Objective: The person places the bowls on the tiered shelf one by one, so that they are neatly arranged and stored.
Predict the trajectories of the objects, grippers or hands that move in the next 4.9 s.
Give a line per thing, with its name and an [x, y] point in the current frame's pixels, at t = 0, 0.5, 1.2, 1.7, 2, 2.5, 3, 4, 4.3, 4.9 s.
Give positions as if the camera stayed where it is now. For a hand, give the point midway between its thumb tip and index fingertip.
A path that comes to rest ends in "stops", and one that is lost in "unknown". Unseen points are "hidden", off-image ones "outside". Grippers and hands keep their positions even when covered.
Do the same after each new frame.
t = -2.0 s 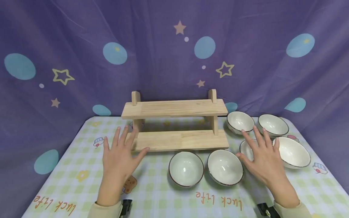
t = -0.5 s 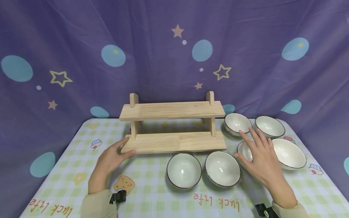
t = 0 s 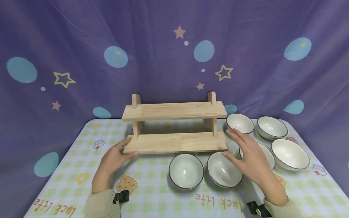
white bowl with dark rim: [187, 172] [187, 172] [187, 172] [187, 172] [186, 172] [185, 172] [184, 172] [170, 159] [166, 151] [161, 139]
right hand: [220, 142] [200, 146] [186, 153] [185, 156] [185, 156] [185, 155] [184, 156] [177, 147] [174, 141] [172, 131]

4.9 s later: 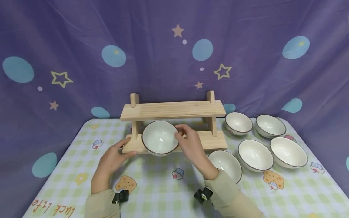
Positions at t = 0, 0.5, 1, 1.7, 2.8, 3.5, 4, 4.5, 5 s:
white bowl with dark rim: [160, 138] [156, 128] [151, 116] [146, 105] [146, 103] stops
right hand: [171, 131] [167, 121] [161, 108] [157, 100] [156, 98] [157, 98] [170, 103] [190, 113] [205, 130]

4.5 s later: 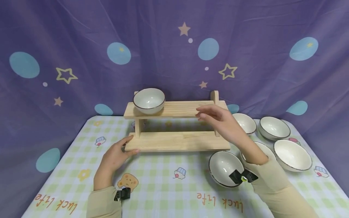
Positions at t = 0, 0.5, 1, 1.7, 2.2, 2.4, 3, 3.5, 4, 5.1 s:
white bowl with dark rim: [226, 170] [226, 170] [226, 170] [226, 170] [229, 173] [229, 172] [228, 171] [224, 167] [218, 166] [204, 145]
right hand: [194, 113] [209, 130] [215, 145] [220, 153] [218, 155] [217, 155] [216, 154] [216, 150] [212, 148] [206, 132]

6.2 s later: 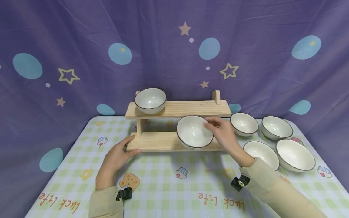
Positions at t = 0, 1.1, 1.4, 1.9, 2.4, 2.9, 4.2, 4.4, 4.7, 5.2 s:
white bowl with dark rim: [195, 133] [187, 116] [186, 113] [185, 106] [182, 102] stops
right hand: [200, 121] [193, 106] [193, 103] [192, 97] [190, 94] [191, 93] [195, 93] [197, 93] [202, 96] [216, 104]

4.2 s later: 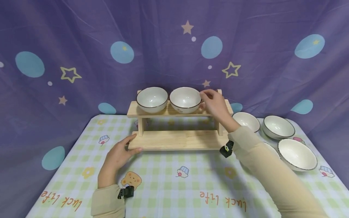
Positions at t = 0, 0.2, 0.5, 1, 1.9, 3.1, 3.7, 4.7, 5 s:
right hand: [197, 92] [199, 92] [204, 95] [218, 103] [257, 124] [277, 149] [278, 159] [270, 154] [270, 155]

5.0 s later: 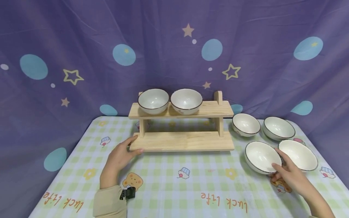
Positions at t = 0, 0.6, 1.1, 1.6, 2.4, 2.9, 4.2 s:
white bowl with dark rim: [263, 158] [260, 158] [264, 154] [261, 151] [252, 138] [246, 124] [227, 104]
right hand: [270, 156] [270, 157] [270, 156] [268, 150] [262, 135] [252, 125] [235, 105]

